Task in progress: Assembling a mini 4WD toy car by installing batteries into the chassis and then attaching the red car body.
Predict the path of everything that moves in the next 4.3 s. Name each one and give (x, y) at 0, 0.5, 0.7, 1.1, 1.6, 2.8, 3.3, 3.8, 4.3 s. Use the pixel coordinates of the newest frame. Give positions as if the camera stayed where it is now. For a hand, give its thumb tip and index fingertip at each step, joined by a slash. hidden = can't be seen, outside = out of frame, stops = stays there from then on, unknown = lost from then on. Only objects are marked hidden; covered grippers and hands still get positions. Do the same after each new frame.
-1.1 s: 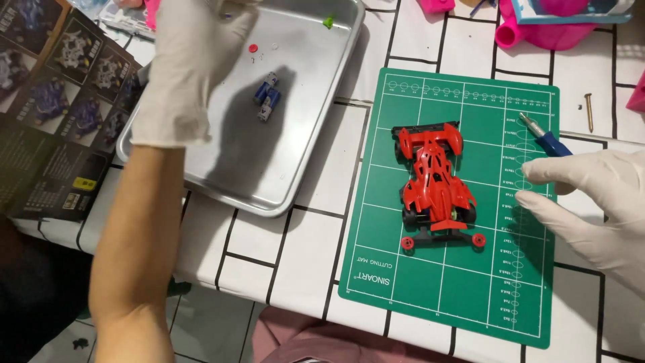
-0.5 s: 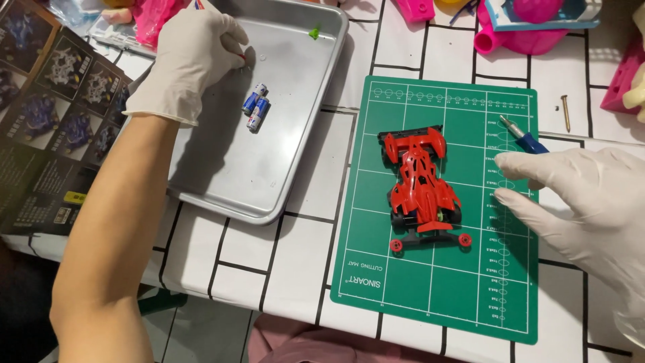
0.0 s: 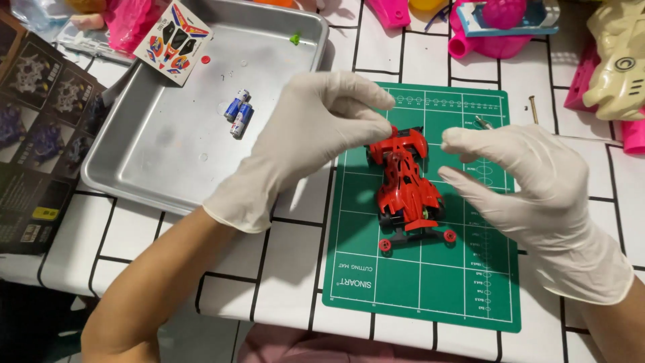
small red roller wheel: (394, 130) (413, 120) (420, 116) (422, 122) (420, 129) stops
small red roller wheel: (206, 59) (206, 59) (206, 59) (206, 59) (206, 59) hidden (349, 113) (364, 136) (365, 140)
left hand: (388, 131)/(390, 112) (392, 138)/(401, 118) (396, 154)/(395, 107) (410, 197)/(388, 120) (410, 198)/(387, 120) (197, 57)/(206, 47) (347, 113)/(356, 80) (358, 132)/(377, 105) (359, 135)/(377, 110)
right hand: (438, 163)/(451, 140) (392, 131)/(400, 114) (420, 121)/(419, 82) (426, 131)/(413, 90) (424, 133)/(411, 98) (452, 120)/(434, 79) (416, 128)/(401, 88) (417, 126)/(401, 99) (420, 130)/(402, 99)

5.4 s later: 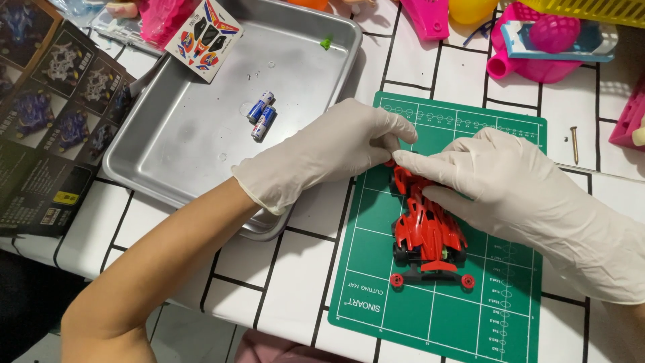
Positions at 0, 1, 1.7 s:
left hand: (387, 155)/(413, 140) (269, 47)/(272, 34) (255, 76)/(251, 79)
right hand: (429, 185)/(400, 153) (527, 191)/(550, 177) (533, 191)/(550, 173)

